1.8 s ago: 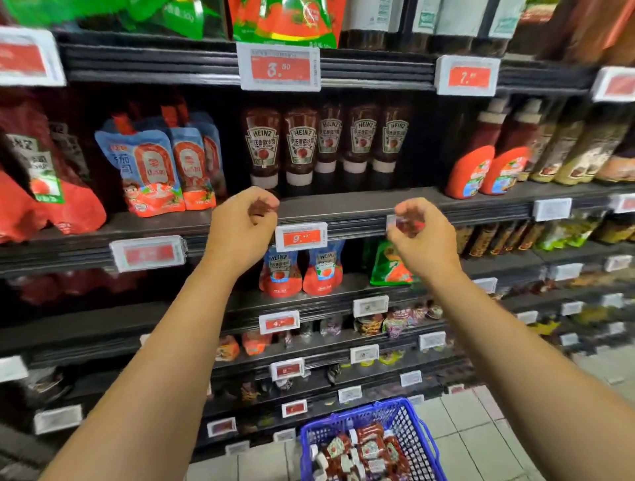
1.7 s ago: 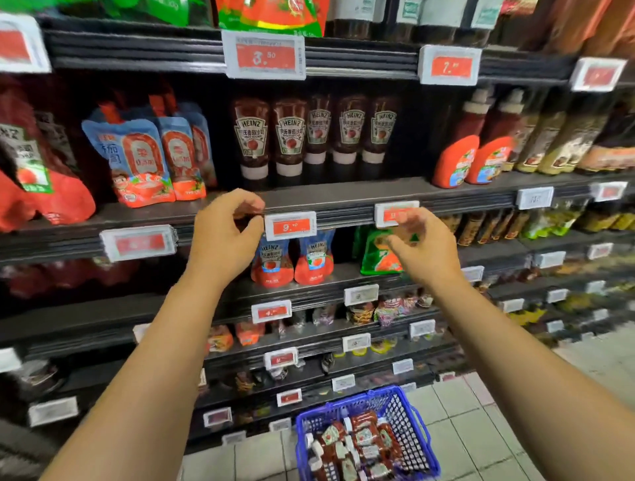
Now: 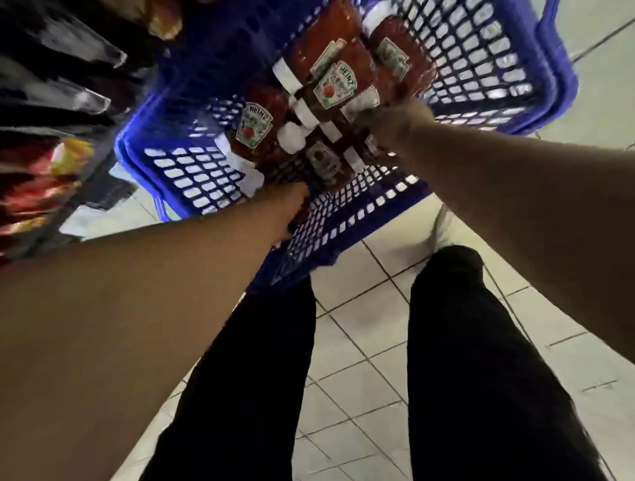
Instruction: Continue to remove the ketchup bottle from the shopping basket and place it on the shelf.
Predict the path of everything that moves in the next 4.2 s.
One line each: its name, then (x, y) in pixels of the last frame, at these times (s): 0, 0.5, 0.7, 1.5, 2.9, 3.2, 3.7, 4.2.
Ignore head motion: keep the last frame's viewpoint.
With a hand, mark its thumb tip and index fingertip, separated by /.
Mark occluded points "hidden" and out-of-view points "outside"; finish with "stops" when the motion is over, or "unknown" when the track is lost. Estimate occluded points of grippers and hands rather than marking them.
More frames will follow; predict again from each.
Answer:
Heinz ketchup bottle: (337, 87) (366, 72) (386, 61) hidden hidden hidden hidden hidden

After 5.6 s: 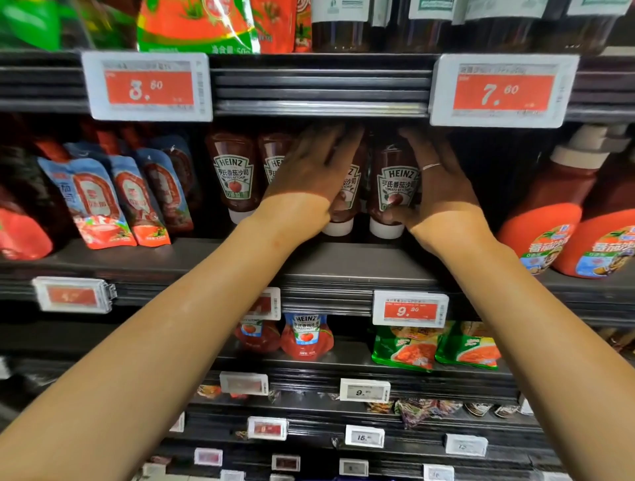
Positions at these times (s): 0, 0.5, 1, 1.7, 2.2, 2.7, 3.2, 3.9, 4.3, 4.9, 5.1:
Heinz ketchup bottle: (342, 188) (341, 182) (336, 177) stops
left hand: (332, 192)/(351, 122) (329, 185)/(349, 115) (279, 184)/(203, 141) (268, 202)/(227, 182) (257, 204)/(230, 179) (238, 230)/(236, 220) (343, 455)/(352, 441) outside outside outside outside
right hand: (386, 215)/(400, 130) (380, 204)/(395, 127) (368, 206)/(411, 168) (371, 213)/(399, 187) (395, 224)/(407, 212) (457, 287)/(453, 266) outside outside unknown

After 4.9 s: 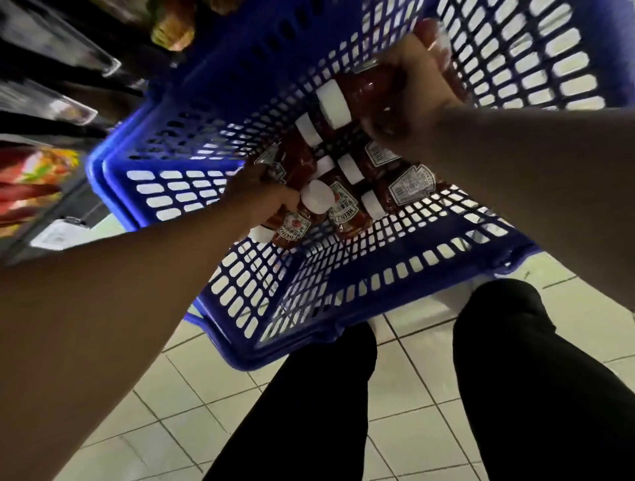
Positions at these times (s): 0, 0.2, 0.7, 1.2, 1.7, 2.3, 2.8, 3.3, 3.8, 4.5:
Heinz ketchup bottle: (367, 94) (424, 120) hidden hidden hidden hidden hidden hidden hidden hidden
left hand: (297, 209)/(296, 190) (315, 236)/(316, 219) unknown
right hand: (379, 55)/(371, 75) (426, 77)/(389, 91) unknown

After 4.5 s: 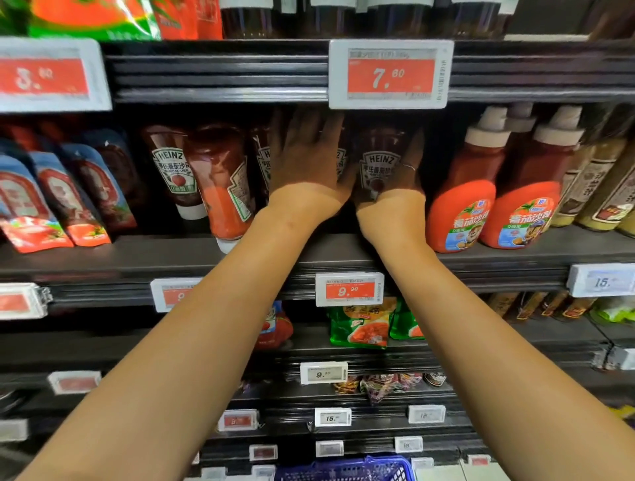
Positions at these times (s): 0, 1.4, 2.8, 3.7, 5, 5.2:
Heinz ketchup bottle: (222, 186) (222, 186) (162, 184) (167, 178) (171, 177) (175, 179)
left hand: (354, 164)/(338, 99) (325, 182)/(325, 140) (117, 168)/(118, 122) (184, 201)/(131, 145) (187, 221)/(148, 215) (182, 223)/(147, 221)
right hand: (359, 182)/(420, 134) (352, 218)/(379, 196) (132, 210)/(185, 186) (166, 226)/(182, 205) (158, 206)/(174, 142) (172, 213)/(202, 155)

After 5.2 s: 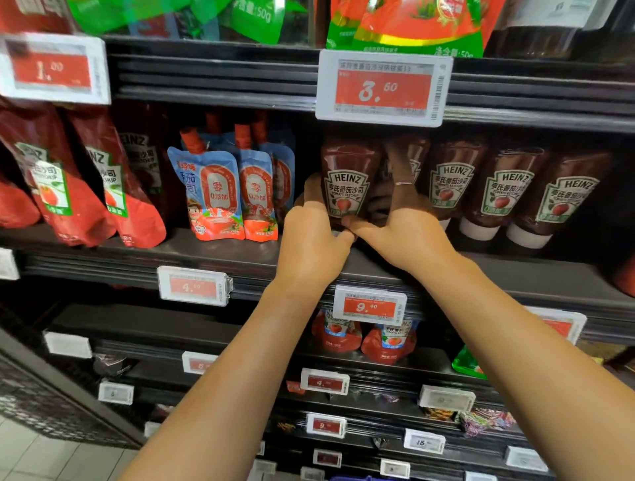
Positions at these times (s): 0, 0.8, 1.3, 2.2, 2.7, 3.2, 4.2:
left hand: (345, 229)/(322, 225) (348, 253)/(330, 227) (435, 421)/(431, 400) outside unknown
right hand: (345, 219)/(379, 164) (466, 266)/(468, 269) (603, 445)/(604, 416) outside unknown

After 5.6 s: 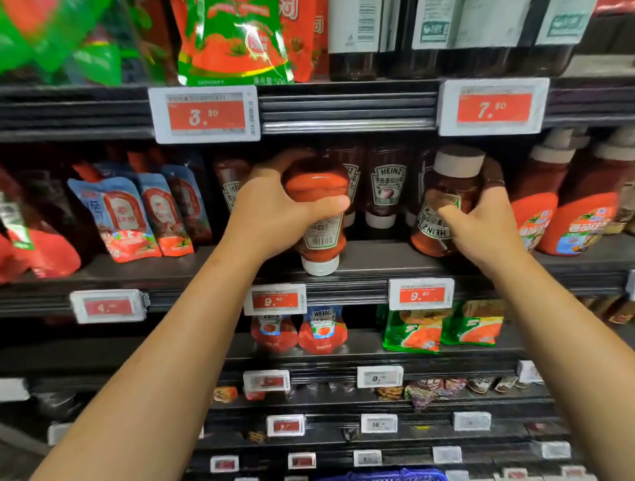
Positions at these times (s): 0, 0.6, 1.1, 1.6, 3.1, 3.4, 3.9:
Heinz ketchup bottle: (232, 186) (232, 186) (232, 186) (232, 186) (244, 197) (244, 198) (235, 189)
Heinz ketchup bottle: (319, 213) (317, 210) (307, 204) (309, 201) (305, 200) (293, 199) (288, 198)
left hand: (347, 199)/(315, 153) (344, 194)/(313, 146) (308, 181)/(285, 152) (285, 171)/(266, 186) (262, 226)/(234, 223) (259, 227)/(238, 224) (286, 230)/(271, 202)
right hand: (431, 193)/(458, 165) (333, 257)/(346, 223) (290, 225)/(317, 216) (312, 222)/(324, 192) (293, 226)/(325, 220) (286, 223)/(320, 226) (359, 238)/(377, 218)

